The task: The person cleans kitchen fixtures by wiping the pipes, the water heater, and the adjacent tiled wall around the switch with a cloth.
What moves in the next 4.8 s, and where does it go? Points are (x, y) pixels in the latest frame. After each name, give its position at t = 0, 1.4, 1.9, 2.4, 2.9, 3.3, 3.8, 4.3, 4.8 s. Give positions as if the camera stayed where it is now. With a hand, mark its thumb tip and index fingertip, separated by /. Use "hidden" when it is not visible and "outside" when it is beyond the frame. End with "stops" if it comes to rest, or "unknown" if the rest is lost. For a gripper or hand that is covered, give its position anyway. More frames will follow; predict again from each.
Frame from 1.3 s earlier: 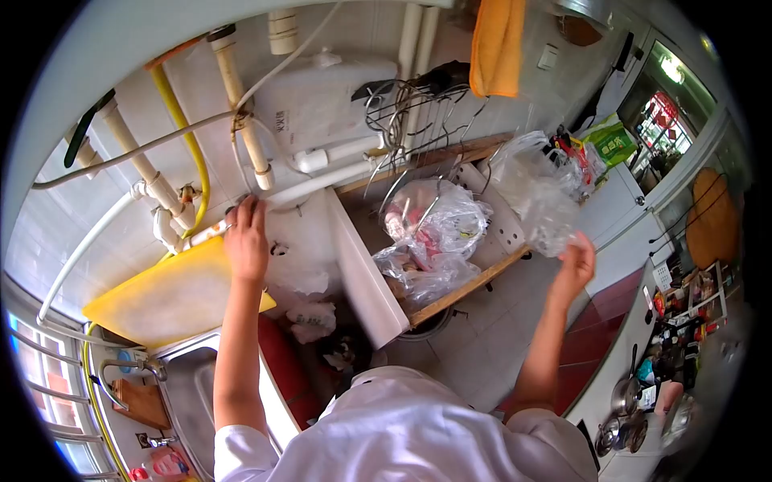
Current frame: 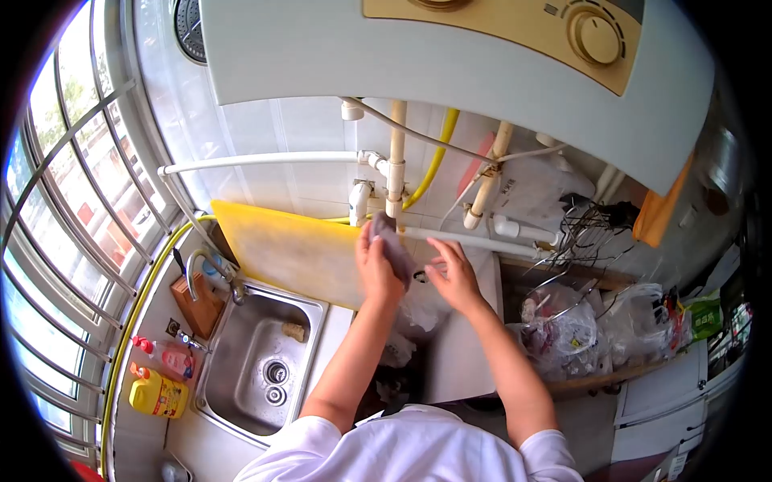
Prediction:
grey cleaning cloth: (391, 245) (376, 194) (372, 137) (373, 133) (341, 141) (350, 121) (347, 109) (344, 98) (357, 124)
left hand: (378, 235)/(372, 219) (381, 216)/(366, 192) (397, 141)/(383, 114) (381, 129)/(380, 123) (360, 148)/(353, 137) (353, 82)/(358, 88) (366, 89)/(353, 68) (346, 77)/(342, 78) (371, 75)/(362, 82)
right hand: (428, 270)/(425, 245) (384, 221)/(385, 189) (392, 208)/(400, 186) (397, 199)/(399, 188) (392, 197)/(399, 184) (392, 201)/(398, 186) (392, 201)/(399, 188) (395, 196)/(411, 148) (392, 200)/(411, 150)

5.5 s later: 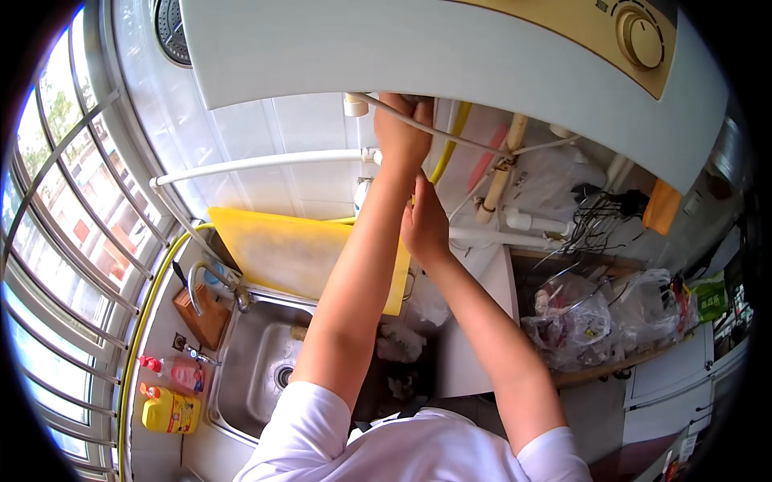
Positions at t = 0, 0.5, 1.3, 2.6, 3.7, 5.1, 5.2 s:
grey cleaning cloth: (413, 100) (423, 175) (465, 120) (449, 166) (370, 240) (312, 169) (327, 158)
left hand: (425, 98)/(409, 82) (431, 178)/(409, 142) (459, 90)/(460, 86) (456, 167)/(436, 144) (404, 234)/(395, 209) (349, 165)/(357, 139) (341, 162)/(345, 139)
right hand: (403, 202)/(416, 163) (406, 241)/(415, 218) (420, 290)/(407, 281) (425, 303)/(417, 296) (419, 273)/(411, 266) (371, 229)/(364, 221) (365, 234)/(355, 223)

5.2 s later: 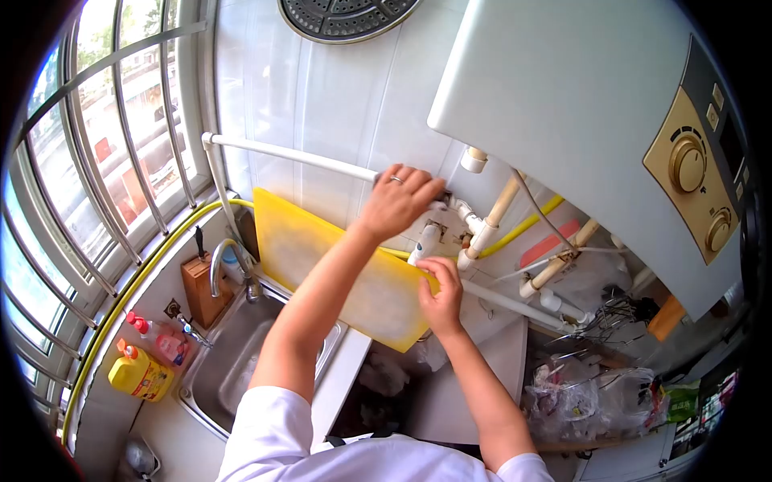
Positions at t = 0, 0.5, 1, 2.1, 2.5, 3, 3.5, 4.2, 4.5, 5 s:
grey cleaning cloth: (416, 193) (401, 191) (400, 192) (424, 195) (379, 178) (223, 143) (312, 181) (334, 208) (379, 194) (389, 186)
left hand: (428, 201)/(441, 182) (443, 215)/(452, 201) (440, 209)/(451, 195) (434, 206)/(445, 186) (388, 190)/(393, 174) (229, 145)/(228, 136) (349, 178)/(347, 164) (347, 208)/(333, 199) (407, 194)/(379, 176) (407, 203)/(392, 178)
right hand: (425, 277)/(422, 264) (480, 248)/(498, 226) (486, 229)/(509, 207) (487, 231)/(508, 205) (429, 243)/(425, 207) (417, 231)/(423, 190) (416, 235)/(424, 191) (435, 248)/(429, 220) (433, 238)/(434, 204) (429, 237)/(430, 203)

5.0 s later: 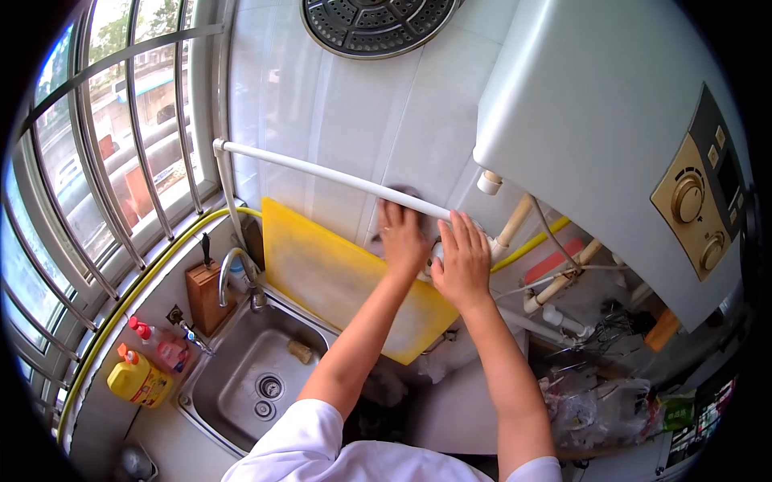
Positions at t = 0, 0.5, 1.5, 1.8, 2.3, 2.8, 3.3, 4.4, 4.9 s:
grey cleaning cloth: (403, 202) (413, 221) (417, 179) (405, 152) (339, 146) (330, 134) (313, 95) (428, 113) (485, 94)
left hand: (419, 219)/(406, 194) (428, 234)/(422, 212) (436, 201)/(424, 175) (421, 176)/(408, 151) (366, 155)/(341, 148) (353, 140)/(331, 129) (343, 83)/(297, 86) (472, 121)/(475, 86) (487, 65)/(483, 28)
right hand: (442, 254)/(445, 222) (441, 254)/(441, 227) (442, 254)/(444, 247) (441, 258)/(443, 251) (441, 256)/(442, 251) (438, 256)/(438, 244) (440, 258)/(441, 248) (440, 260)/(441, 248) (440, 266)/(439, 255)

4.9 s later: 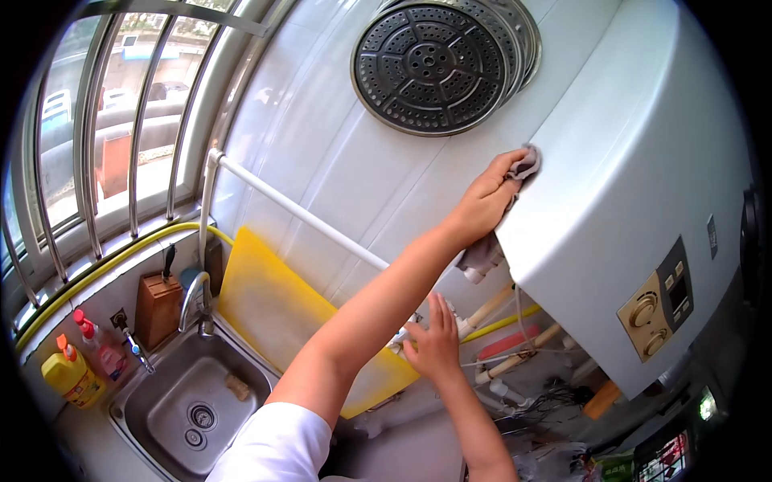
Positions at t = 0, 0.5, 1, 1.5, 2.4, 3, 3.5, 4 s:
grey cleaning cloth: (504, 202) (513, 159) (569, 116) (591, 89) (685, 77) (611, 258) (710, 128) hidden
left hand: (514, 179)/(521, 144) (541, 162)/(542, 148) (580, 122)/(578, 122) (630, 62)/(622, 84) (696, 119)/(693, 74) (595, 303)/(625, 262) (710, 163)/(722, 136) unknown
right hand: (411, 336)/(412, 326) (615, 391)/(626, 371) (648, 362)/(658, 342) (703, 297)/(724, 281) (699, 304)/(723, 290) unknown

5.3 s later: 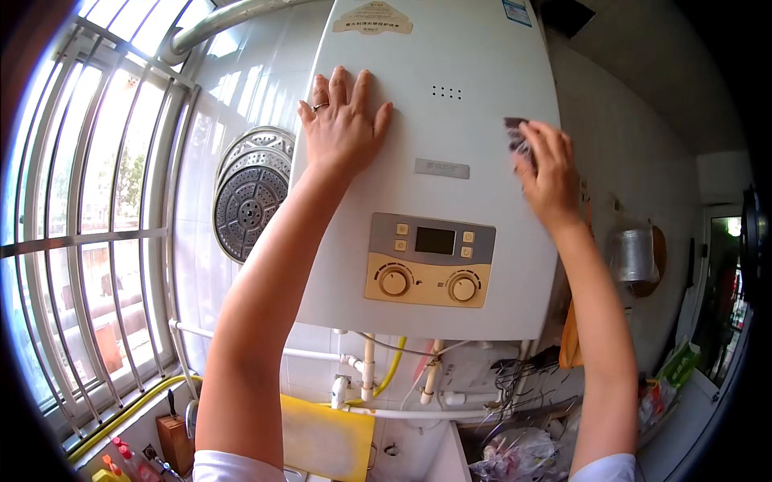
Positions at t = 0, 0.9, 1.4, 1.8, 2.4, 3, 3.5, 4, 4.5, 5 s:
grey cleaning cloth: (520, 139) (550, 115) (484, 127) (432, 137) (281, 214) (531, 188) (526, 285) (496, 239) (492, 256) (486, 254)
left hand: (386, 107)/(361, 72) (382, 107)/(360, 73) (359, 152)/(344, 115) (351, 155)/(339, 119) (222, 182)/(229, 164) (316, 222)/(308, 196) (327, 288)/(316, 254) (345, 332)/(338, 296) (344, 339)/(335, 297) unknown
right hand: (517, 154)/(525, 127) (545, 99)/(549, 89) (487, 132)/(482, 111) (437, 147)/(424, 129) (298, 226)/(282, 218) (533, 198)/(526, 174) (528, 307)/(523, 283) (502, 265)/(491, 241) (496, 279)/(479, 264) (505, 261)/(492, 224)

